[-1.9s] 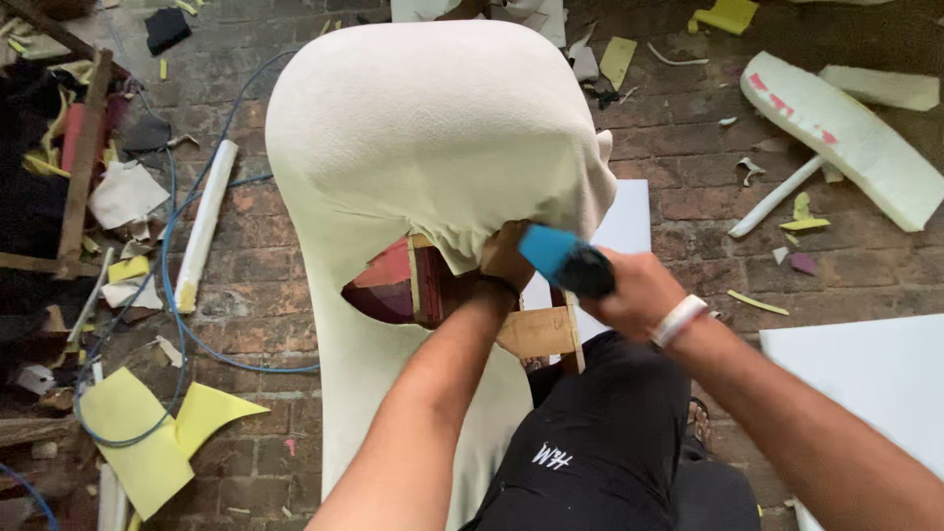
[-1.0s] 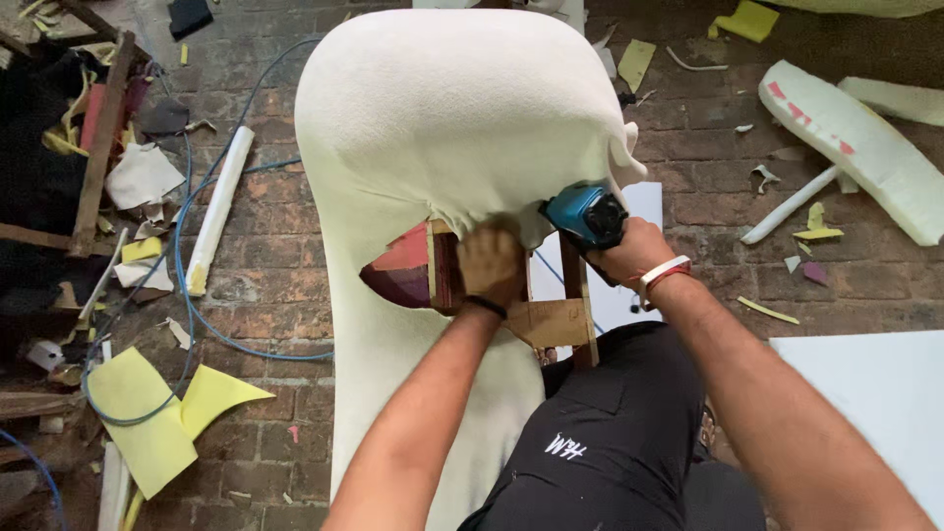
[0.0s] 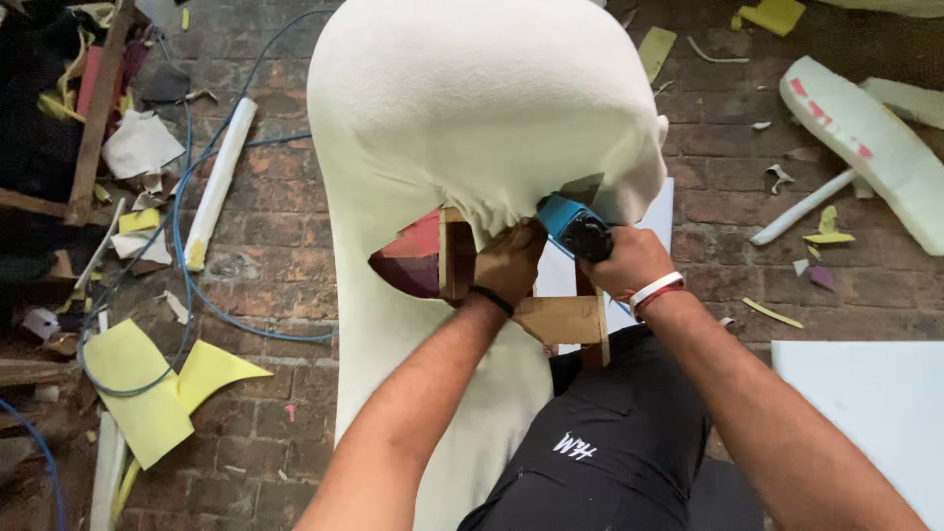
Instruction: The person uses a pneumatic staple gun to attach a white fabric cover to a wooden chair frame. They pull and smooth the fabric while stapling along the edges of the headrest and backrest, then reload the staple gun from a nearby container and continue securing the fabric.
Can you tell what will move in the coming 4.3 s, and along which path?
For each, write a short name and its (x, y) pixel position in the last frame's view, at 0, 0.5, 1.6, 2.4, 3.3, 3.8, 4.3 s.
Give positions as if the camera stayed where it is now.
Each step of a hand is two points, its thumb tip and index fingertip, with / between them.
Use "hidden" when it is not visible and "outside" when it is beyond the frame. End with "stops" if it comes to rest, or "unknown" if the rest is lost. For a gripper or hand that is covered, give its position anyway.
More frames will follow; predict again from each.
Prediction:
blue pneumatic staple gun: (577, 230) (565, 229) (725, 273) (647, 202) (630, 170) (668, 236) (643, 220)
white fabric cover: (465, 165) (468, 157) (460, 157) (454, 156) (442, 161) stops
left hand: (530, 248)/(540, 227) (527, 244)/(542, 232) (600, 245)/(589, 206) (581, 241)/(583, 231) (600, 207)/(567, 229) (584, 201)/(553, 223) (578, 207)/(564, 221)
right hand: (581, 258)/(602, 252) (578, 254)/(592, 244) (687, 285)/(710, 288) (589, 234)/(610, 207) (591, 204)/(594, 198) (656, 258)/(664, 234) (630, 245)/(624, 224)

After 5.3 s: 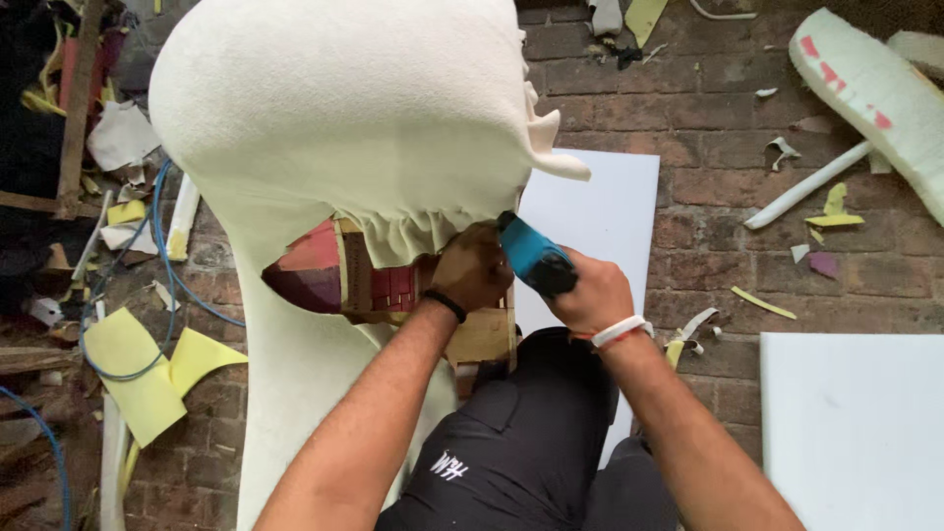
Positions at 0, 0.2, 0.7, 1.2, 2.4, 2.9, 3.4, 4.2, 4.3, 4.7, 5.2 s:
blue pneumatic staple gun: (537, 258) (528, 255) (581, 263) (622, 141) (695, 231) (651, 222) (624, 180) (615, 209) (620, 206) (662, 241) (630, 323)
white fabric cover: (347, 165) (348, 163) (320, 142) (346, 70) (390, 193) (403, 194) (401, 208) (422, 203) (423, 203) (438, 202) (351, 156)
left hand: (504, 266)/(498, 262) (504, 281)/(493, 272) (458, 222)/(455, 188) (500, 175)/(530, 141) (531, 178)/(523, 157) (512, 160)/(501, 141) (513, 152)/(502, 136) (509, 154)/(505, 138) (511, 152)/(507, 135) (522, 148)/(523, 127) (329, 87)/(299, 25)
right hand: (546, 280)/(547, 254) (540, 277)/(551, 264) (557, 275)/(586, 250) (534, 185)/(556, 154) (622, 281)/(625, 273) (592, 250)/(567, 241) (568, 210)/(541, 198) (567, 225)/(539, 216) (577, 217)/(542, 206) (618, 247)/(579, 233) (583, 315)/(568, 278)

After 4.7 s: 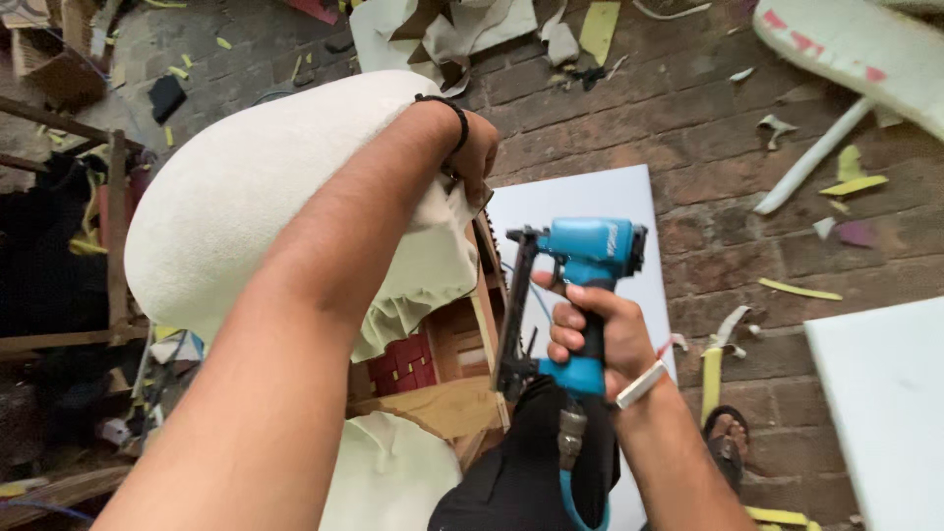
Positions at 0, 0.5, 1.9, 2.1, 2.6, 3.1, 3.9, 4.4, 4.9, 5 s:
blue pneumatic staple gun: (578, 295) (575, 344) (404, 413) (405, 417) (410, 414) (406, 422) (406, 468) (345, 436) stops
white fabric cover: (406, 273) (318, 251) (307, 250) (310, 252) (319, 246) (307, 243) (279, 250) stops
left hand: (474, 204)/(474, 183) (269, 207)/(237, 160) (329, 356)/(303, 316) (331, 357)/(306, 316) (333, 357)/(304, 317) (326, 365)/(299, 325) (401, 388)/(389, 355) (773, 355)/(767, 324) (875, 328)/(854, 293) (740, 298)/(720, 275)
right hand: (572, 288)/(538, 278) (543, 369)/(532, 327) (434, 444)/(392, 382) (433, 445)/(394, 390) (435, 444)/(412, 410) (430, 456)/(406, 423) (409, 485)/(409, 433) (850, 352)/(853, 312) outside outside

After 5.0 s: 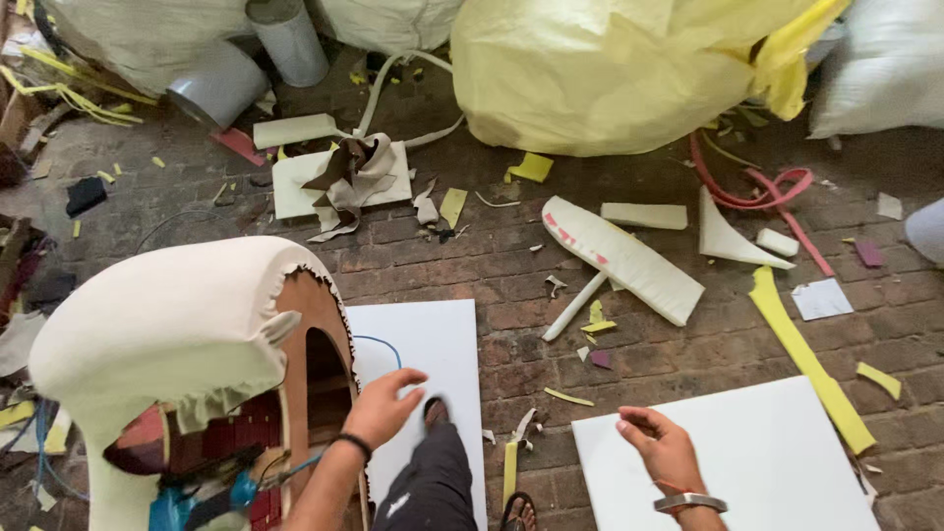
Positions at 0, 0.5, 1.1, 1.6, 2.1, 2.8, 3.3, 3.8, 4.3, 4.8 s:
blue pneumatic staple gun: (199, 499) (199, 499) (199, 499) (199, 499) (199, 499) (199, 499) (199, 499) (198, 470) (138, 440) (151, 440)
white fabric cover: (155, 361) (155, 361) (155, 361) (155, 361) (155, 361) (155, 361) outside outside outside outside
left hand: (418, 392)/(420, 381) (402, 324)/(405, 319) (379, 368)/(373, 365) outside outside outside outside outside outside outside
right hand: (619, 426)/(620, 416) (627, 306)/(629, 302) (492, 217)/(489, 215) (378, 340)/(370, 337) (301, 520)/(296, 511) outside outside (236, 482)/(210, 458) (183, 448)/(153, 433) outside

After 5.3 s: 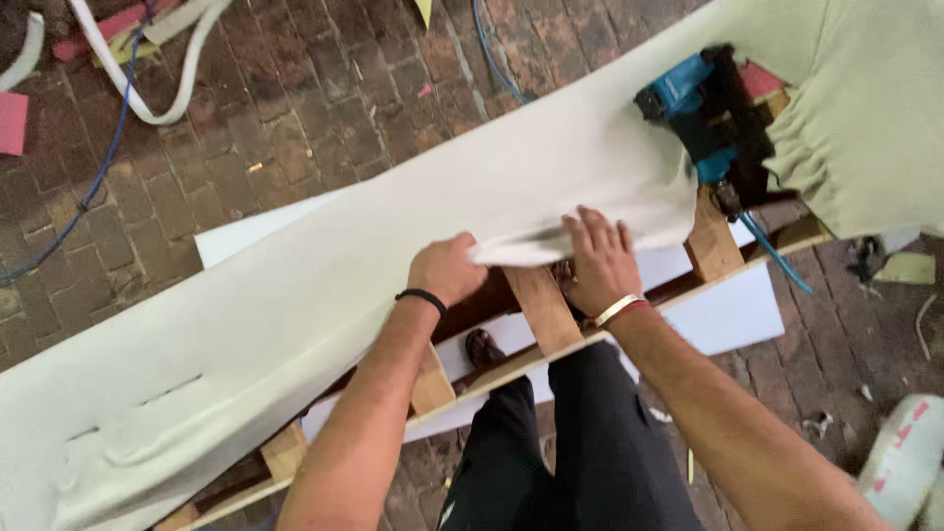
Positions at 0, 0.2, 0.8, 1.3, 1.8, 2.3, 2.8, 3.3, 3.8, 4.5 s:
blue pneumatic staple gun: (704, 121) (704, 121) (704, 121) (704, 121) (704, 121) (704, 121) (684, 112) (572, 272) (541, 280) (694, 180)
white fabric cover: (435, 221) (438, 217) (451, 206) (461, 235) (500, 210) (460, 236) (448, 254) (438, 264) (437, 269) (474, 247)
left hand: (478, 265)/(474, 250) (500, 272)/(489, 256) (514, 282)/(515, 277) (424, 194)/(426, 195) (553, 142)/(557, 102) (542, 267)/(540, 227) (561, 301)/(543, 257) (570, 330)/(551, 288) (572, 337)/(554, 303) (607, 334)/(586, 272)
right hand: (572, 276)/(569, 214) (544, 260)/(531, 231) (541, 257)/(539, 251) (558, 293)/(555, 289) (570, 302)/(560, 298) (563, 312)/(553, 299) (664, 154)/(708, 107) (596, 293)/(591, 267) (567, 294)/(568, 281) (676, 218)/(702, 195)

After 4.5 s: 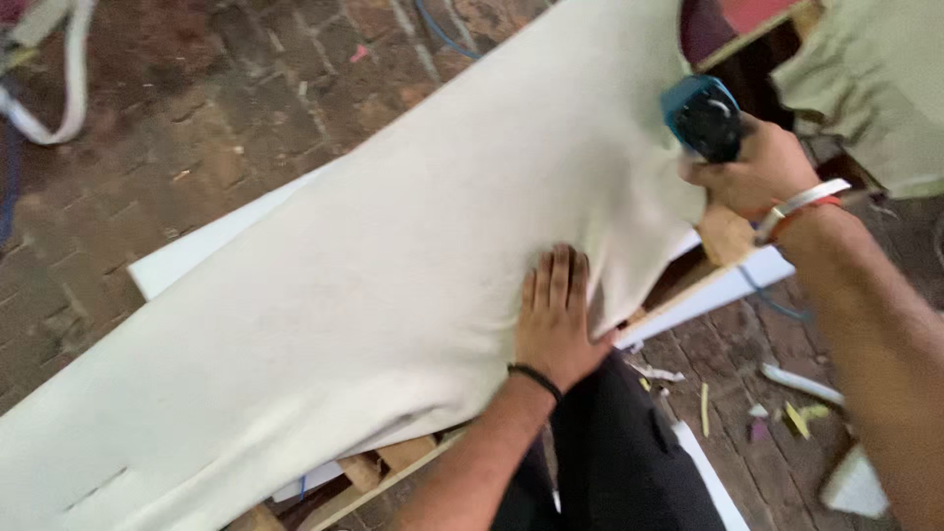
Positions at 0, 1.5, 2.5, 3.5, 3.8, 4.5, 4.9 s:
blue pneumatic staple gun: (704, 118) (647, 248) (671, 219) (642, 213) (789, 263) (589, 208) (583, 191)
white fabric cover: (428, 251) (437, 247) (467, 217) (451, 244) (429, 250) (404, 266) (394, 271)
left hand: (610, 329)/(575, 256) (633, 295)/(615, 270) (617, 274)/(623, 219) (584, 307)/(583, 285) (548, 278)/(533, 215) (530, 263)/(524, 230) (530, 269)/(522, 245)
right hand: (681, 170)/(711, 134) (679, 266)/(657, 235) (673, 214)/(636, 199) (639, 200)/(612, 197) (771, 273)/(762, 268) (634, 243)/(559, 210) (619, 218)/(586, 191)

